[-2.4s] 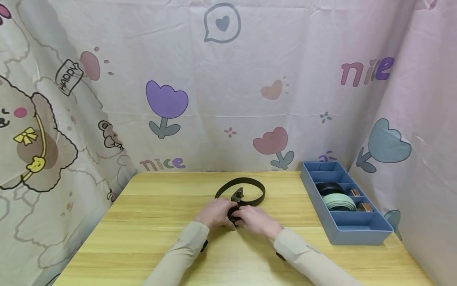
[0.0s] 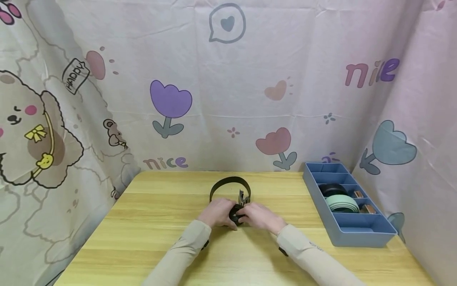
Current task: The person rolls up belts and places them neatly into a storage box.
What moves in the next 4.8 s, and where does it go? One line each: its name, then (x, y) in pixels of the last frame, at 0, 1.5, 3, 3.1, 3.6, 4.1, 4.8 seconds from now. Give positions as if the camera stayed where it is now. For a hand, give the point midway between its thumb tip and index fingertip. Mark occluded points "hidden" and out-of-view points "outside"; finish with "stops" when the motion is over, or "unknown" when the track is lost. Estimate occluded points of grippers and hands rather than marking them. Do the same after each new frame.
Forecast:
right hand: (233, 223) (234, 220) (250, 203) (243, 209) (236, 224) (237, 224) (233, 224)

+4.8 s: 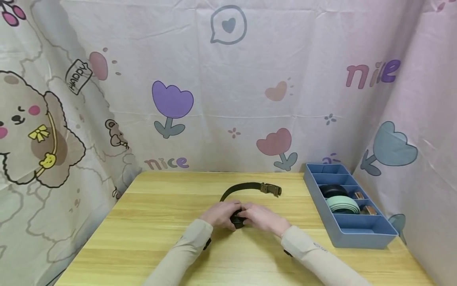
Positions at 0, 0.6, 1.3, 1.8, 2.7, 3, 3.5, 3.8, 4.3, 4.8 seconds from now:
left hand: (235, 224) (232, 223) (232, 222) (234, 222) (236, 223) (236, 224) (237, 223) (236, 224) (232, 213) (237, 219)

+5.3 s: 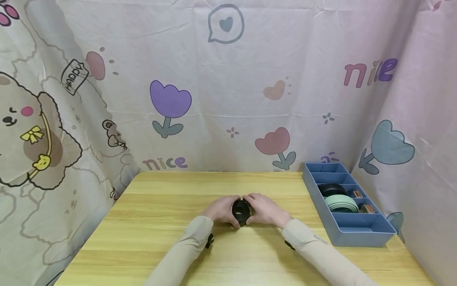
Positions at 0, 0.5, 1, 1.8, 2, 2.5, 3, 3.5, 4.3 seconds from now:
black leather belt: (241, 211) (245, 210) (244, 210) (256, 208) (266, 203) (281, 195) (295, 195) (340, 193) (349, 219)
left hand: (237, 217) (239, 217) (240, 218) (254, 210) (262, 203) (280, 199) (295, 197) (323, 217) (336, 240)
right hand: (239, 211) (238, 215) (237, 216) (253, 216) (263, 211) (281, 200) (298, 195) (341, 193) (352, 221)

